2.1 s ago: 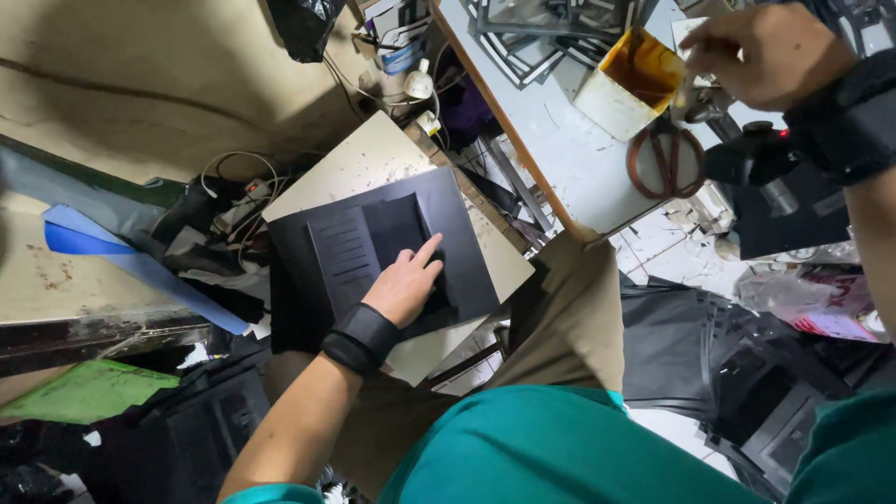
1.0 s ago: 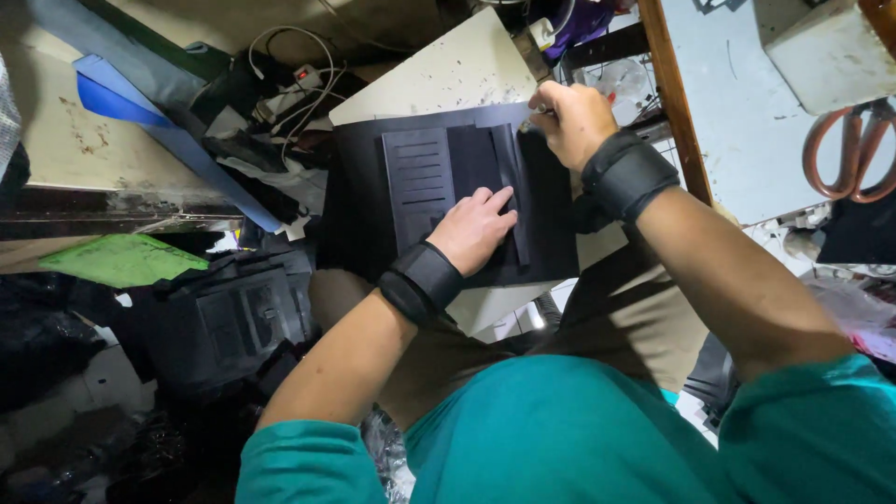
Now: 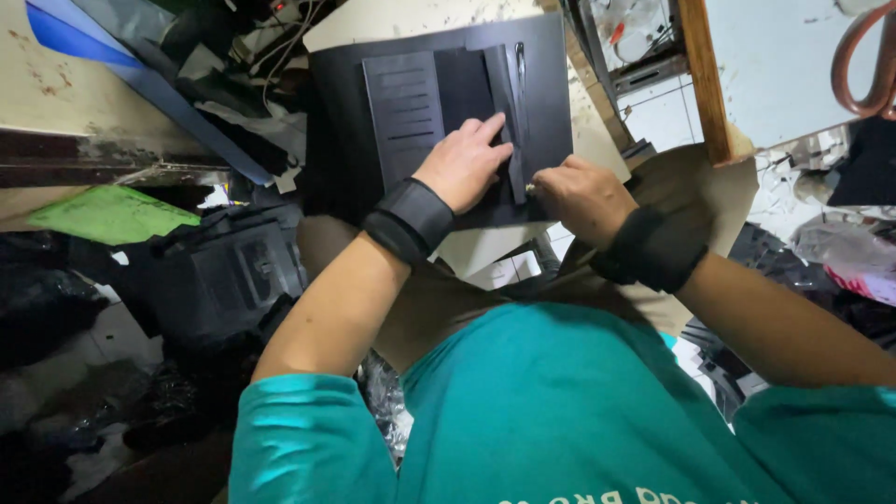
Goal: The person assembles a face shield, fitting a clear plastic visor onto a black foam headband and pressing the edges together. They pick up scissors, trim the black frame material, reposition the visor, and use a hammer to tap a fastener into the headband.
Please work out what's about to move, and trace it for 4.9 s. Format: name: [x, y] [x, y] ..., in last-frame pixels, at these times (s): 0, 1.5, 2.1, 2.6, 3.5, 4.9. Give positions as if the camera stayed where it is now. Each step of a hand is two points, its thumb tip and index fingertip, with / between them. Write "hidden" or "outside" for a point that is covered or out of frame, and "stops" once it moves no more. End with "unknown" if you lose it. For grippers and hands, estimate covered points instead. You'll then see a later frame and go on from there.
small glue applicator: [532, 188] [784, 119] outside outside outside hidden
left hand: [489, 179]/[512, 147] [521, 181]/[522, 111] [520, 186]/[520, 112] [514, 172]/[542, 134] [388, 179]/[368, 181] [396, 179]/[372, 160]
right hand: [543, 194]/[539, 188] [805, 127]/[817, 127] outside outside outside [881, 82]/[862, 29]

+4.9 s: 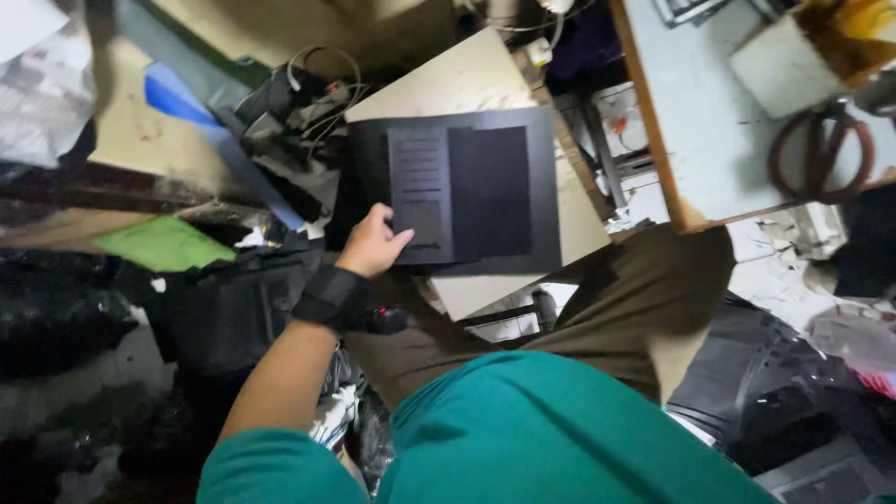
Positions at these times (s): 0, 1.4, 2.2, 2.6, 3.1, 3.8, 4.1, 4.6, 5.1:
black folder panel with card slots: [451, 193] [457, 173] [475, 148] [470, 140] [422, 129] stops
clear plastic window with black border: hidden hidden hidden outside [614, 78] [483, 165] [492, 184] [501, 191] [505, 194]
white tape backing strip: hidden hidden hidden hidden [647, 32] [481, 123] hidden hidden hidden
left hand: [409, 234]/[391, 216] [418, 189]/[400, 187] [427, 206]/[421, 198] [433, 192]/[432, 182] [469, 130]/[476, 95] [449, 173]/[456, 142] [477, 181]/[489, 148] [474, 185]/[490, 152] [477, 185]/[493, 156]
right hand: [812, 193]/[791, 151] [821, 93]/[867, 78] outside outside [724, 88]/[721, 78] [511, 159]/[506, 145] [494, 152]/[492, 153] [504, 157]/[503, 158] [511, 158]/[509, 161]

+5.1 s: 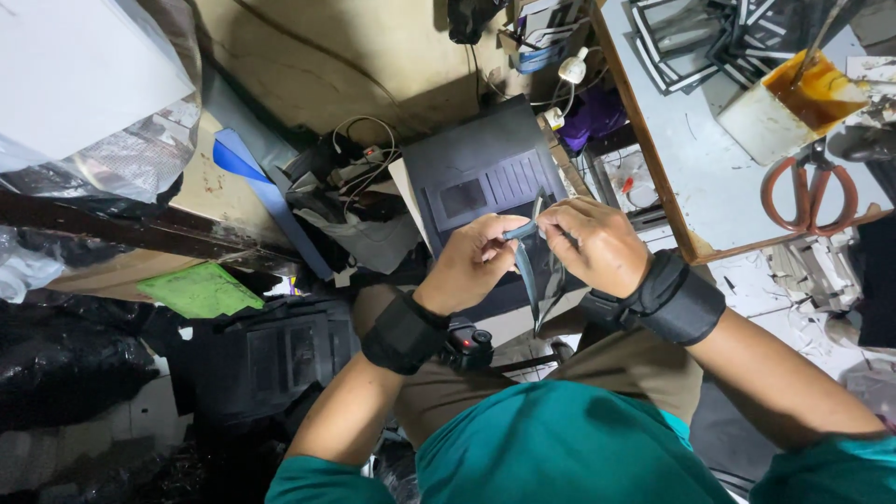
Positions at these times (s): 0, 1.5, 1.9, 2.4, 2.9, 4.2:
clear plastic window with black border: [539, 255] [533, 203] [509, 214] [501, 210] [499, 213] [494, 201]
white tape backing strip: hidden [572, 208] [546, 214] [538, 215] [536, 217] [551, 223]
left hand: [512, 247]/[527, 221] [541, 277]/[548, 254] [540, 257]/[544, 247] [533, 258]/[541, 250] [528, 255]/[536, 252] [505, 248]/[510, 243]
right hand: [545, 223]/[543, 226] [561, 227]/[559, 217] [563, 260]/[562, 257] [557, 263]/[555, 263] [553, 263]/[551, 262] [571, 243]/[571, 242]

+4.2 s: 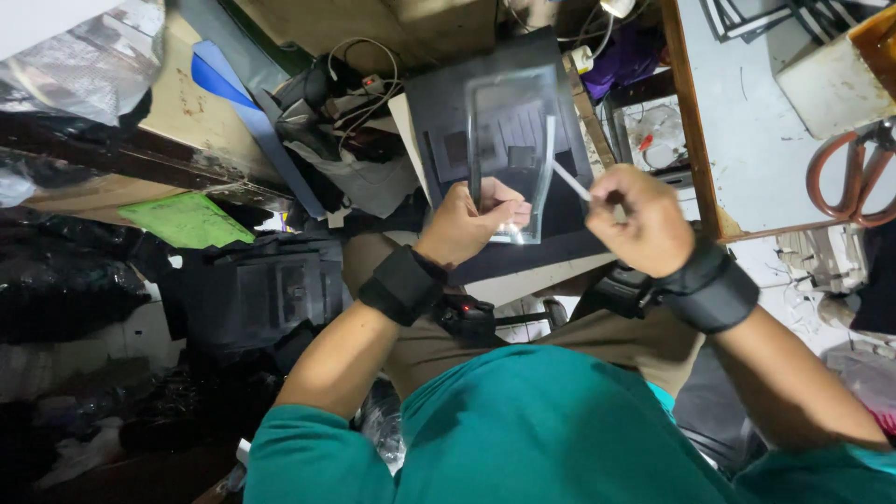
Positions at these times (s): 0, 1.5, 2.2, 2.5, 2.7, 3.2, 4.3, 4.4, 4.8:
clear plastic window with black border: [511, 151] [506, 152] [504, 139] [505, 138] [502, 139] [513, 145] [498, 133] stops
left hand: [518, 204]/[524, 199] [538, 219]/[537, 165] [537, 216]/[541, 168] [539, 212]/[544, 176] [539, 215]/[540, 169] [545, 223]/[549, 176] [539, 218]/[545, 167] stops
right hand: [591, 204]/[591, 203] [548, 220]/[547, 218] [552, 219]/[549, 218] [554, 218]/[548, 217] [555, 216]/[549, 217] [556, 226]/[553, 220] [555, 218]/[552, 217] stops

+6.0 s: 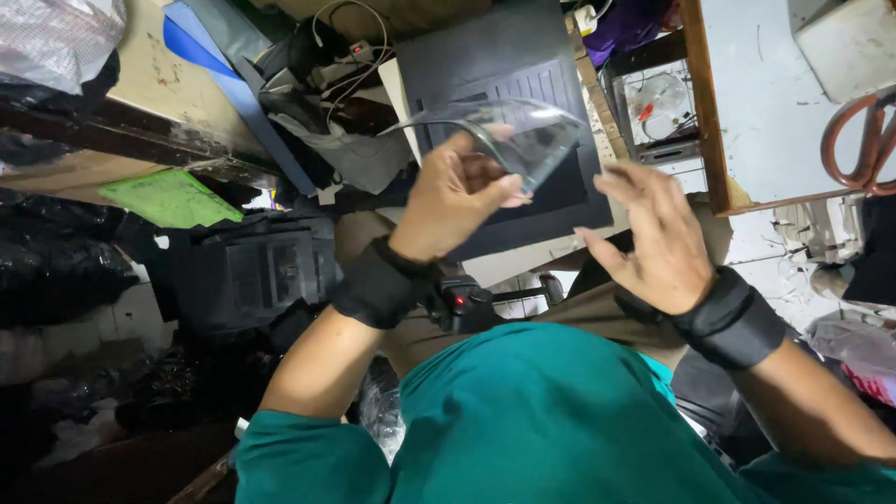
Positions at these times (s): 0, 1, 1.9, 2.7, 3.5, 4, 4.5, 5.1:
clear plastic window with black border: [511, 140] [535, 220] [531, 227] [525, 226] stops
left hand: [518, 179]/[509, 125] [452, 222]/[446, 231] stops
right hand: [587, 228]/[594, 189] [612, 221]/[610, 210] [605, 206]/[607, 195] [595, 205]/[601, 190] [594, 208]/[588, 189] stops

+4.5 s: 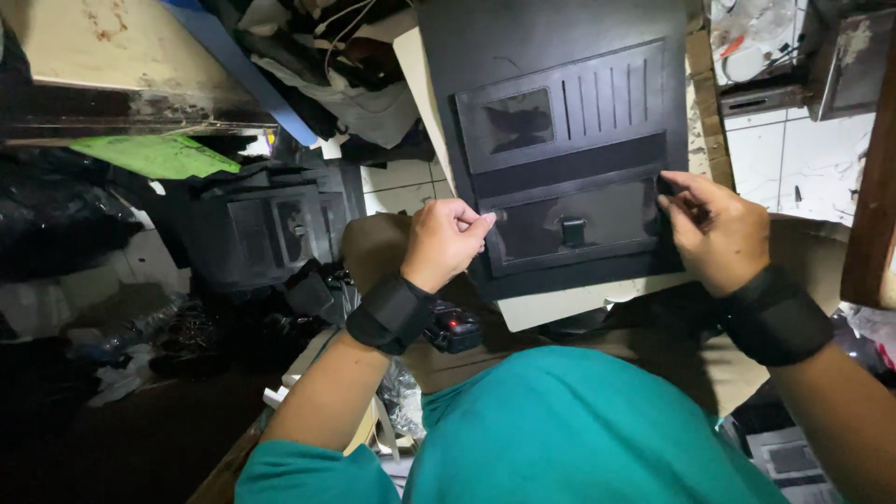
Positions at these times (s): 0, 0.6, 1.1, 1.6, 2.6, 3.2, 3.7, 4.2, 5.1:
black folder panel with card slots: [560, 126] [560, 126] [560, 126] [560, 126] [559, 133] [559, 125] [565, 128] [565, 111] [555, 100]
clear plastic window with black border: [574, 224] [575, 226] [577, 223] [576, 231] [562, 199] [564, 200] [574, 200] [564, 188] [550, 187]
metal hammer with dark handle: hidden hidden hidden hidden hidden hidden outside outside [695, 167]
left hand: [493, 215]/[482, 233] [491, 218]/[484, 225] [497, 215]/[483, 232] [498, 226]/[481, 215] [492, 246]/[473, 182] [490, 242]/[479, 184] [561, 232]/[605, 173] [569, 227]/[624, 163] [566, 226]/[623, 165]
right hand: [666, 202]/[664, 176] [671, 204]/[668, 182] [678, 216]/[667, 176] [670, 218]/[667, 184] [660, 202]/[663, 159] [671, 238]/[649, 203] outside unknown

